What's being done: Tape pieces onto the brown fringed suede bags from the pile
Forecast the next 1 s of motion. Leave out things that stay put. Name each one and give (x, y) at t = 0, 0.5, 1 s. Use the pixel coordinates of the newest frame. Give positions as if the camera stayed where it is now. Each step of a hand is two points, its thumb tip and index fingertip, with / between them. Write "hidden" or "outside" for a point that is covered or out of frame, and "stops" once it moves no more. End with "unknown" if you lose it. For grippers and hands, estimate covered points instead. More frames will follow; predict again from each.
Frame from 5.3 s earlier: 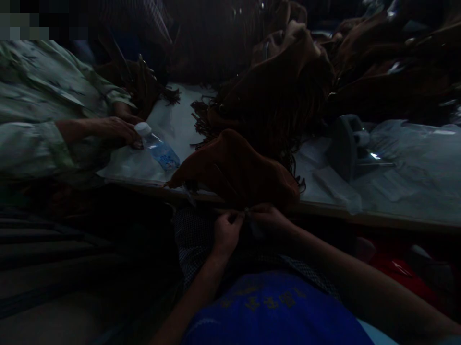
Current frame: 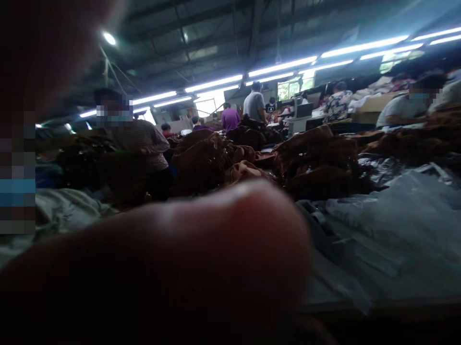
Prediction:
brown fringed suede bag: (249, 174) (249, 174) (235, 200)
right hand: (278, 331)/(271, 321) (262, 248)/(260, 254) (229, 184)/(226, 186)

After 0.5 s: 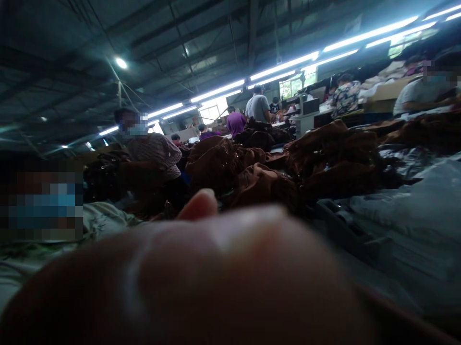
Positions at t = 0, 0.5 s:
brown fringed suede bag: (259, 187) (257, 209)
right hand: (294, 257)/(292, 264) (248, 192)/(245, 195)

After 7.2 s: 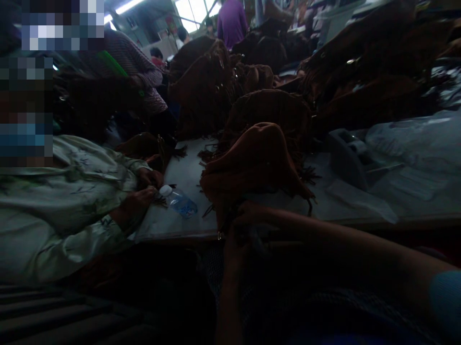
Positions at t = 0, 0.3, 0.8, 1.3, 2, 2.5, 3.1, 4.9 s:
small translucent wrapping piece: (258, 241) (252, 243) (250, 245) (251, 243) (250, 241) (251, 236) (252, 232) hidden
left hand: (254, 237)/(241, 218) (251, 244)/(234, 225) (250, 245)/(234, 227) (251, 243)/(234, 225) (248, 238)/(232, 220) (245, 230)/(234, 220) (242, 223)/(239, 219) (235, 210)/(235, 206)
right hand: (232, 224)/(241, 226) (236, 219)/(243, 226) (234, 216)/(238, 224) (236, 217)/(241, 223) (236, 219)/(241, 224) (238, 217)/(241, 219) (241, 213)/(240, 215) (234, 206)/(233, 208)

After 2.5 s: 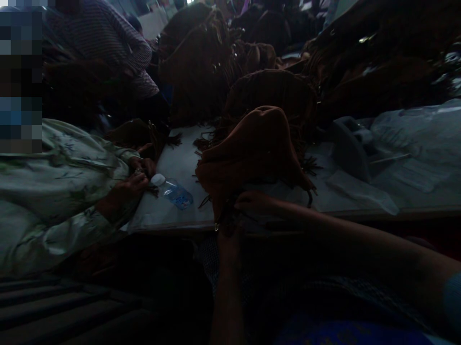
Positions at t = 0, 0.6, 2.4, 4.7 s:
left hand: (243, 221)/(231, 211) (239, 215)/(236, 210) (232, 201)/(232, 197) (235, 206)/(234, 202)
right hand: (235, 208)/(239, 210) (238, 204)/(238, 206) (231, 197)/(230, 199) (240, 212)/(230, 209)

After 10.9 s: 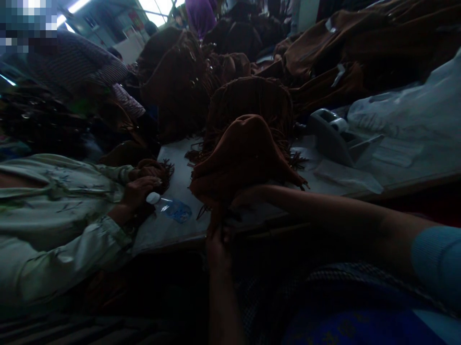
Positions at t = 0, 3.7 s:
right hand: (234, 209)/(237, 211) (243, 215)/(238, 217)

